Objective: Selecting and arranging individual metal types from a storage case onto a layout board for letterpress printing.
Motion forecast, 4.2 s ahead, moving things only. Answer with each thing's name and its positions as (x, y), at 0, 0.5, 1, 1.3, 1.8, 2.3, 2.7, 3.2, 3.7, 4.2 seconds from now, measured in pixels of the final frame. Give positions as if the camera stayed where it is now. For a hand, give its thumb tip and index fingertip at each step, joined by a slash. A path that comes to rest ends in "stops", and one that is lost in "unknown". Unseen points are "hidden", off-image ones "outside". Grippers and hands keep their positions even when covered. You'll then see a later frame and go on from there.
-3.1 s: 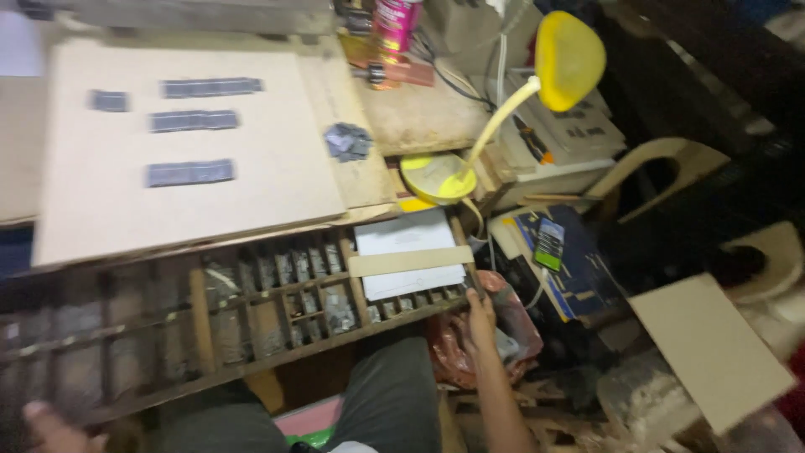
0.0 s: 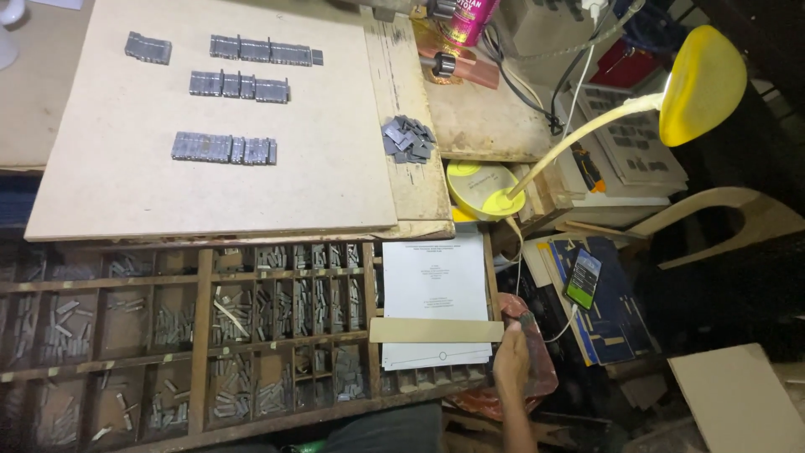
printed white paper sheets: (435, 297) (435, 297) (435, 297) (435, 297) (443, 305) (441, 306) (439, 308) (417, 313) (393, 323) (418, 313)
tan cardboard strip: (436, 331) (434, 336) (492, 306) (483, 309) (479, 310) (476, 312) (474, 312) (481, 314) (485, 312) (465, 311)
right hand: (519, 324)/(508, 328) (434, 349)/(429, 329) (483, 333)/(499, 320) (475, 336)/(491, 323) (489, 339)/(493, 325) (492, 342)/(492, 326) (492, 343)/(492, 327) (474, 342)/(496, 322) (495, 319)/(497, 304) (477, 308)/(489, 295)

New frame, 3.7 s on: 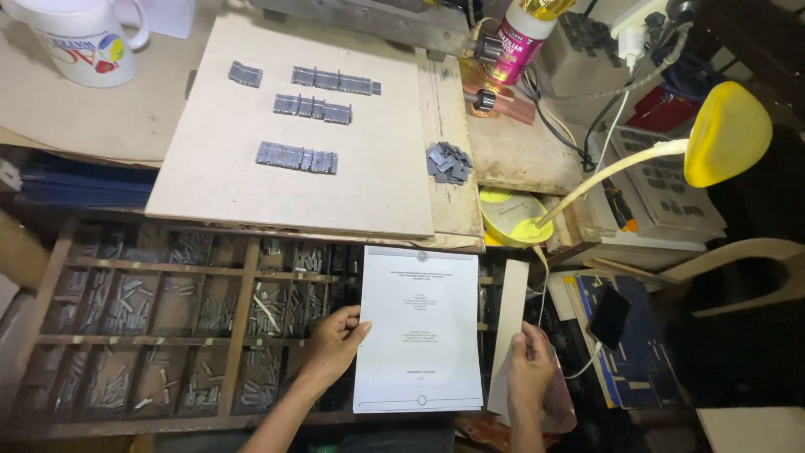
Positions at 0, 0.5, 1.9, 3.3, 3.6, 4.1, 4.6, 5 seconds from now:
printed white paper sheets: (419, 328) (444, 323) (420, 324) stops
tan cardboard strip: (509, 327) (490, 326) (437, 343) stops
small bunch of metal type: hidden hidden hidden hidden hidden (277, 324) (252, 379) (213, 407)
left hand: (368, 324)/(370, 312) (407, 317)/(402, 303) outside outside outside (187, 451)/outside (206, 419)/(201, 400) (215, 436)/(196, 404)
right hand: (518, 338)/(521, 323) (501, 325)/(513, 315) (392, 371)/(390, 362) (294, 306)/(282, 313) (296, 320)/(288, 305) (278, 330)/(280, 330) (264, 374)/(259, 370) (223, 407)/(222, 419)

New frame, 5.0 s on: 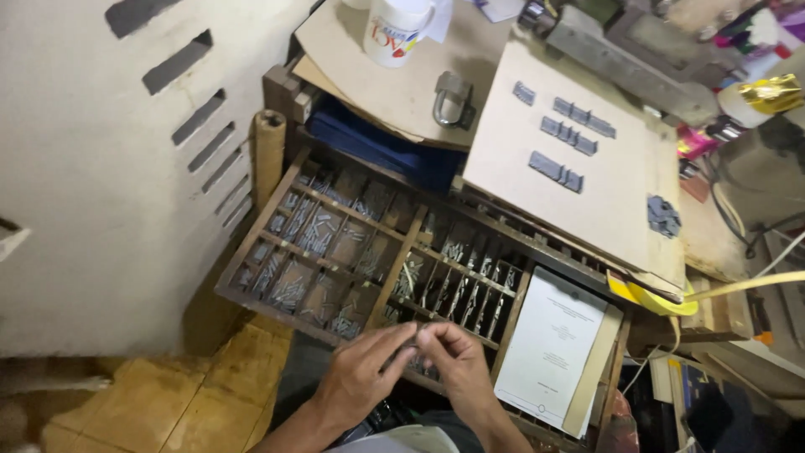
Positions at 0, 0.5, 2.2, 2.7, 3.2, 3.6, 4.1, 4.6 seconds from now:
small bunch of metal type: (416, 332) (348, 375) (292, 335) (330, 329) (373, 322) (413, 316) (384, 348) (343, 359)
left hand: (412, 355)/(413, 324) (342, 384)/(352, 372) (292, 356)/(292, 329) unknown
right hand: (421, 335)/(416, 344) (408, 336)/(403, 336) (299, 320)/(296, 320) unknown

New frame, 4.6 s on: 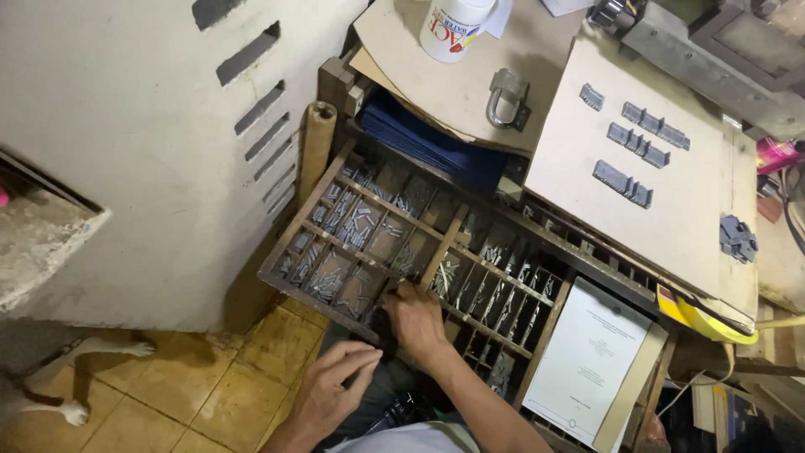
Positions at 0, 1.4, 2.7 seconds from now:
small bunch of metal type: (379, 357) (382, 337) (418, 358)
left hand: (373, 365)/(383, 353) (371, 352)/(380, 326) (418, 369)/(422, 345)
right hand: (393, 307)/(389, 303) (402, 344)/(385, 346) (463, 364)/(462, 350)

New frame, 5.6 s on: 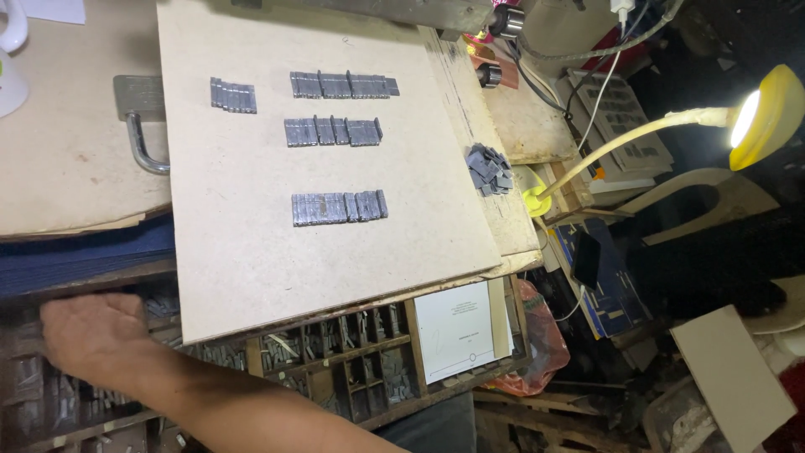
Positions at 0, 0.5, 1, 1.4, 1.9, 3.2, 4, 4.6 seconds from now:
small bunch of metal type: hidden hidden hidden hidden (417, 442) outside stops
single metal type piece: hidden hidden (394, 399) (417, 403) (411, 398) (439, 425) hidden hidden
right hand: (65, 329)/(67, 352) (102, 356)/(104, 371) (401, 400)/(394, 396) (426, 400)/(419, 394) (424, 401)/(417, 395) (453, 431)/(444, 422) outside (430, 452)/(410, 448)

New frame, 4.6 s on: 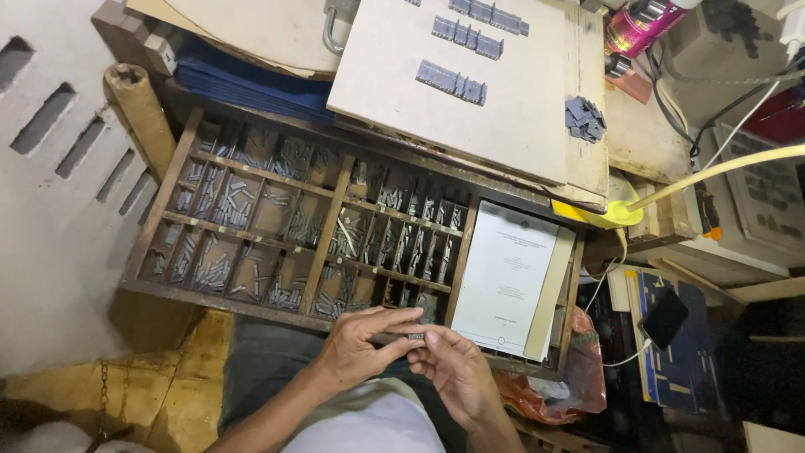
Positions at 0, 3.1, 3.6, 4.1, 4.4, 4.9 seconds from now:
small bunch of metal type: (416, 336) hidden (317, 287) (312, 313) (233, 317) (221, 295)
left hand: (415, 341)/(419, 308) (289, 339)/(303, 326) (322, 295)/(317, 268) (309, 316)/(305, 284) (238, 324)/(243, 300) (215, 312)/(223, 289)
right hand: (427, 337)/(412, 329) (344, 278)/(336, 276) (357, 288)/(353, 284) (329, 304)/(323, 306) (247, 233)/(250, 239) (215, 196)/(221, 200)

